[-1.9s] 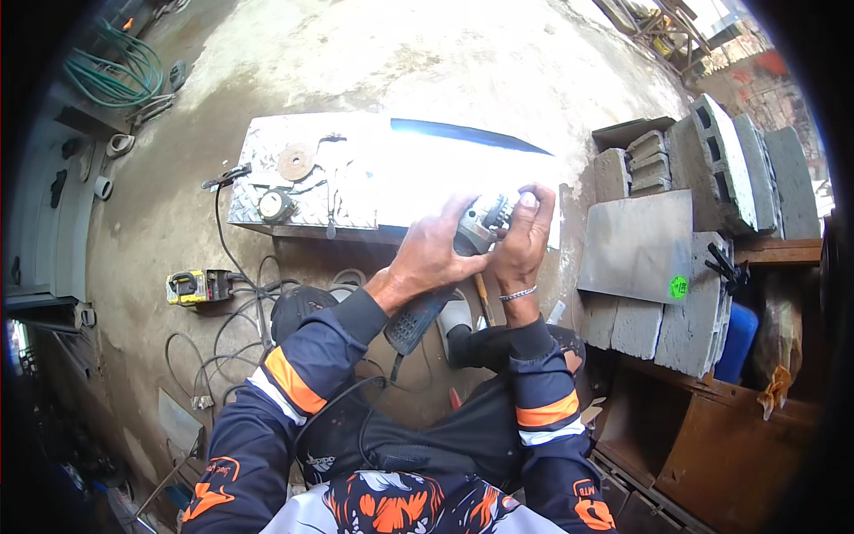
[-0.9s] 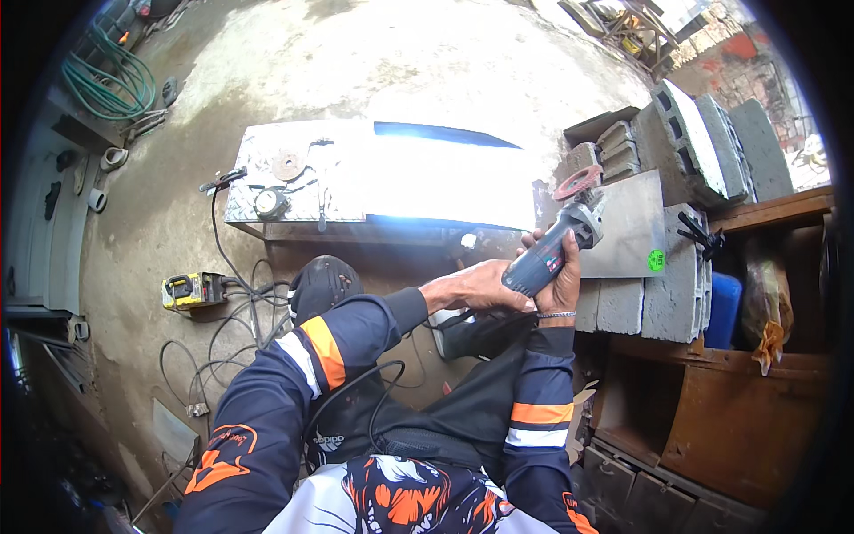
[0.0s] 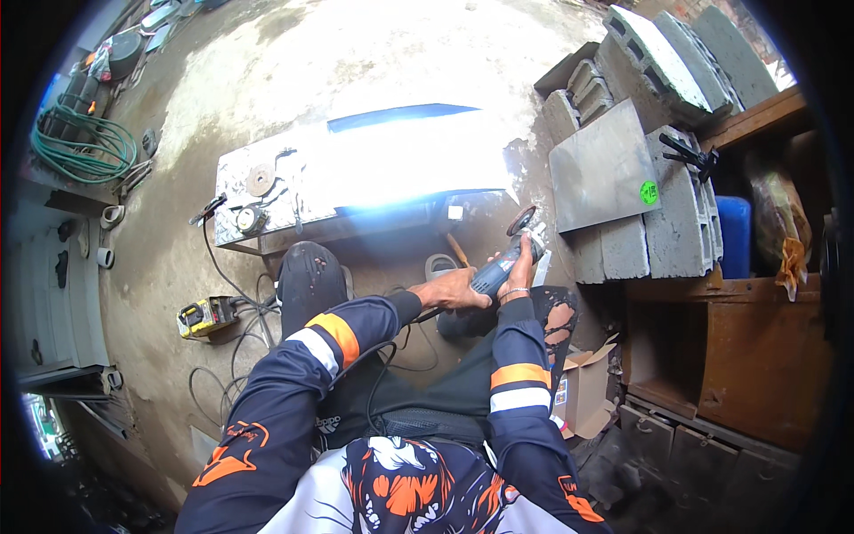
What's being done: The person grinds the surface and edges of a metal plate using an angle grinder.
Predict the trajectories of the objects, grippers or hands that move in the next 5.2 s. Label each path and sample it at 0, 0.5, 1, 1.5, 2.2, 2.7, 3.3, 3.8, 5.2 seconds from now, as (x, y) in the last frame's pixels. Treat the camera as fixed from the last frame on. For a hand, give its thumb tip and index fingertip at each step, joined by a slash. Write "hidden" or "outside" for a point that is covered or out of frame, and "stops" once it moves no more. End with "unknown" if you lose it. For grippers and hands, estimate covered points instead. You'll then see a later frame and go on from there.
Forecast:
angle grinder with red flap disc: (504, 266) (487, 260) (495, 259) (508, 244) (413, 196) (415, 161) (443, 160) (437, 166) (446, 202)
shiny rectangular metal plate: (416, 158) (416, 158) (411, 155) (406, 149) (368, 174) (368, 185) (366, 192) (369, 190) (372, 186)
left hand: (486, 304)/(476, 290) (470, 288)/(459, 268) (379, 207)/(369, 200) (356, 130)/(344, 145) (309, 168)/(317, 178) (309, 171)/(312, 182) (316, 189)/(312, 184) (315, 201)/(297, 187) (314, 233)/(333, 229)
right hand: (527, 232)/(511, 244) (510, 224)/(495, 235) (510, 226)/(504, 238) (521, 214)/(520, 217) (382, 196)/(419, 183) (385, 160)/(428, 148) (414, 156)/(446, 148) (410, 162)/(433, 155) (423, 206)/(464, 189)

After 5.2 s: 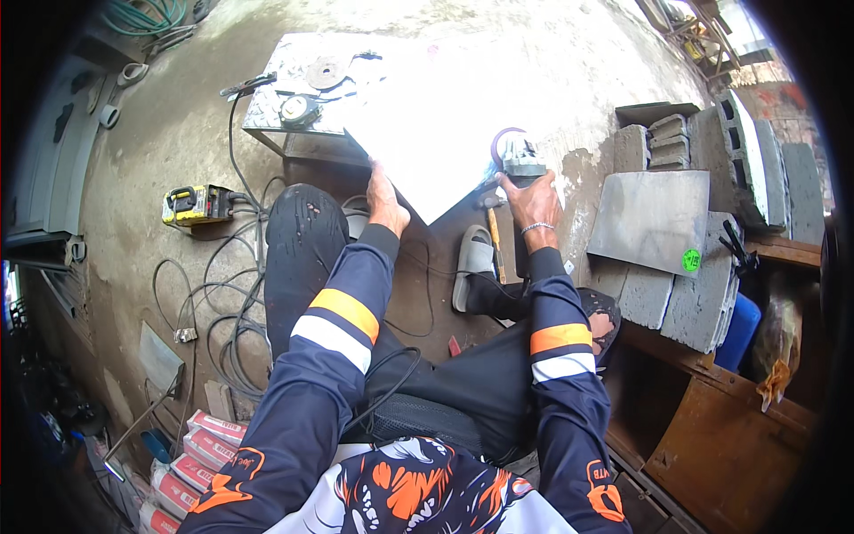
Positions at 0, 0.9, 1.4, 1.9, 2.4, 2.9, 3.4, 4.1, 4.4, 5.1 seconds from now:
angle grinder with red flap disc: (526, 183) (507, 185) (489, 200) (478, 229) (484, 217) (457, 222) (464, 218) (498, 187) (453, 211) (465, 183)
right hand: (502, 176)/(547, 179) (480, 184)/(526, 177) (465, 202)/(509, 187) (454, 236)/(498, 211) (458, 223)/(503, 207) (435, 233)/(479, 207) (438, 231)/(481, 203) (469, 191)/(519, 176) (433, 220)/(479, 191) (439, 196)/(486, 174)

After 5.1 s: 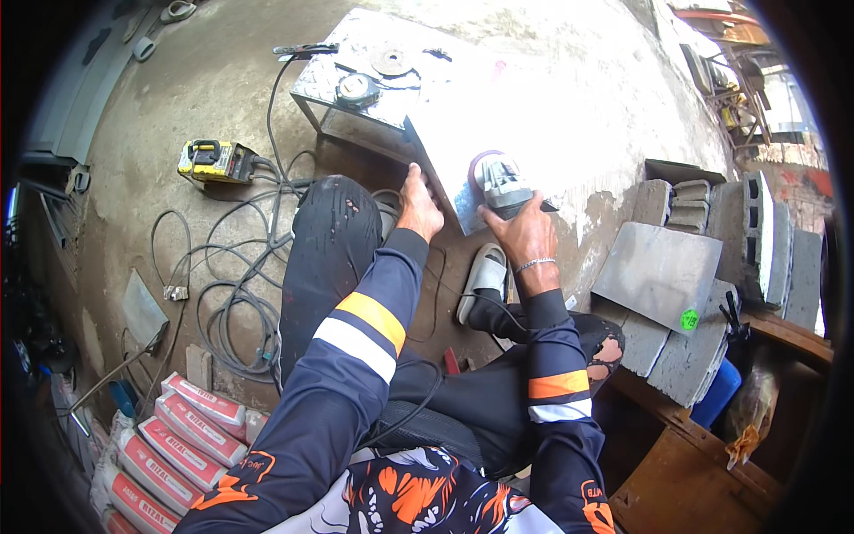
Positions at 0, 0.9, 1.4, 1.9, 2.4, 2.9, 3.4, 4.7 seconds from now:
angle grinder with red flap disc: (511, 207) (495, 206) (495, 196) (487, 194) (490, 193) (488, 168) (483, 162) (476, 141)
left hand: (411, 162)/(432, 168) (421, 173)/(432, 170) (419, 172)/(432, 170) (422, 172)/(436, 171) (428, 170)/(439, 168) (422, 171)/(435, 169) (423, 172)/(437, 170) (428, 174)/(440, 170)
right hand: (484, 214)/(531, 203) (473, 206)/(523, 190) (471, 196)/(522, 183) (463, 199)/(512, 177) (464, 202)/(512, 176) (460, 178)/(507, 159) (458, 168)/(505, 151) (450, 146)/(497, 135)

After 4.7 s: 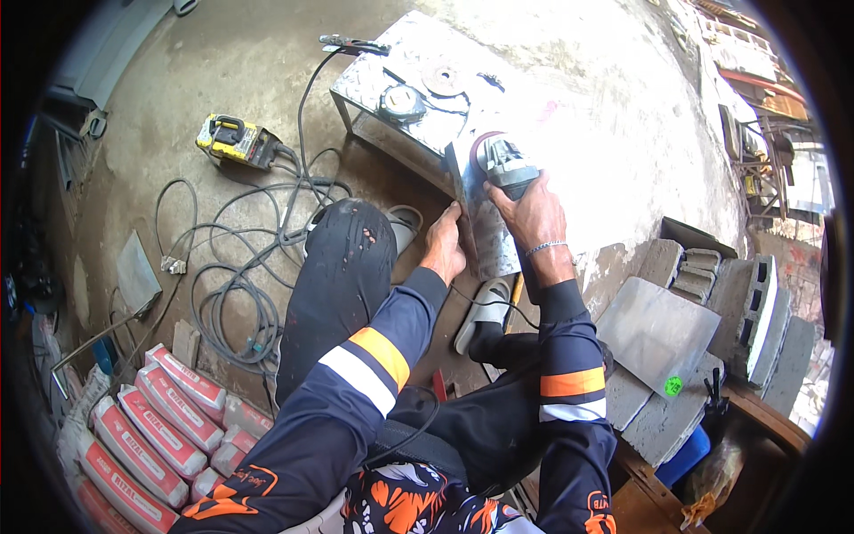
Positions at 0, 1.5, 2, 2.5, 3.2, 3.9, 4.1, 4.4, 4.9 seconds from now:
angle grinder with red flap disc: (516, 186) (504, 168) (521, 182) (527, 170) (557, 169) (521, 167) (536, 178) (563, 204) (568, 245)
left hand: (457, 203)/(469, 201) (454, 201)/(467, 200) (453, 200)/(467, 200) (452, 201)/(465, 201) (449, 202)/(461, 202) (450, 203)/(462, 203) (449, 203)/(462, 202) (447, 202)/(460, 202) (454, 222)/(438, 229)
right hand: (489, 187)/(537, 182) (478, 168)/(528, 165) (493, 181)/(540, 181) (502, 166)/(548, 171) (534, 159)/(572, 172) (497, 164)/(544, 166) (510, 175)/(555, 178) (539, 194)/(578, 207) (548, 234)/(581, 244)

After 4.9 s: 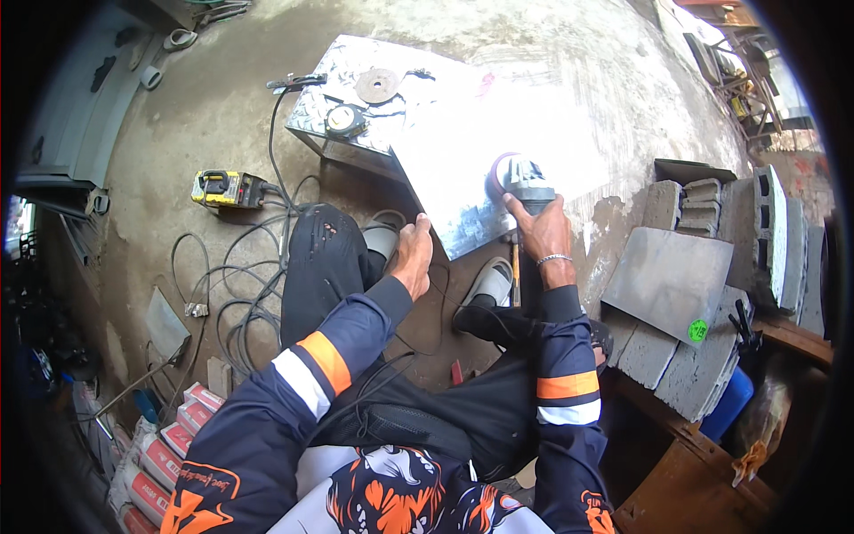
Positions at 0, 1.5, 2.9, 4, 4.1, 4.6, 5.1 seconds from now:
angle grinder with red flap disc: (532, 208) (540, 185) (488, 169) (499, 156) (526, 147) (502, 146) (493, 142)
right hand: (506, 202)/(548, 205) (512, 178)/(555, 180) (462, 173)/(509, 158) (473, 158)/(517, 152) (501, 146)/(545, 146) (483, 147)/(526, 142) (470, 145)/(514, 138)

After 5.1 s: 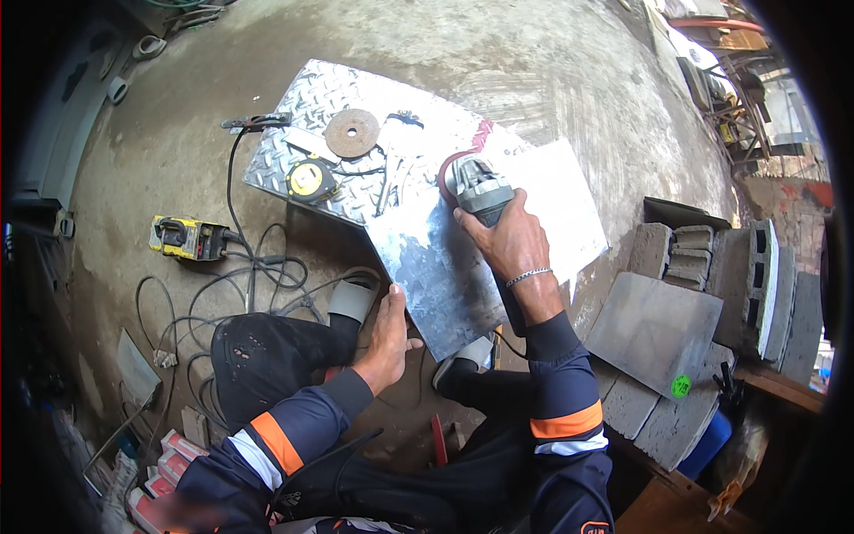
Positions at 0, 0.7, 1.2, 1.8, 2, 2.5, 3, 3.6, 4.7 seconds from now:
angle grinder with red flap disc: (490, 212) (527, 215) (554, 209) (558, 196) (554, 201) (580, 238) (533, 271) (545, 257) (537, 256)
shiny rectangular metal plate: (482, 244) (484, 245) (483, 246) (486, 244) (484, 243) (448, 290) (440, 288) (439, 284) (432, 281)
left hand: (394, 287)/(401, 289) (393, 288)/(401, 292) (390, 287)/(400, 290) (395, 289)/(400, 289) (420, 299)/(398, 280) (368, 311)/(353, 292) (352, 286)/(346, 286) (354, 284)/(344, 281) (346, 286)/(339, 282)
right hand: (463, 217)/(514, 206) (500, 213)/(547, 212) (527, 203)/(570, 211) (529, 192)/(570, 200) (530, 195)/(571, 207) (559, 225)/(592, 231) (513, 262)/(551, 262) (522, 249)/(562, 254) (518, 249)/(556, 252)

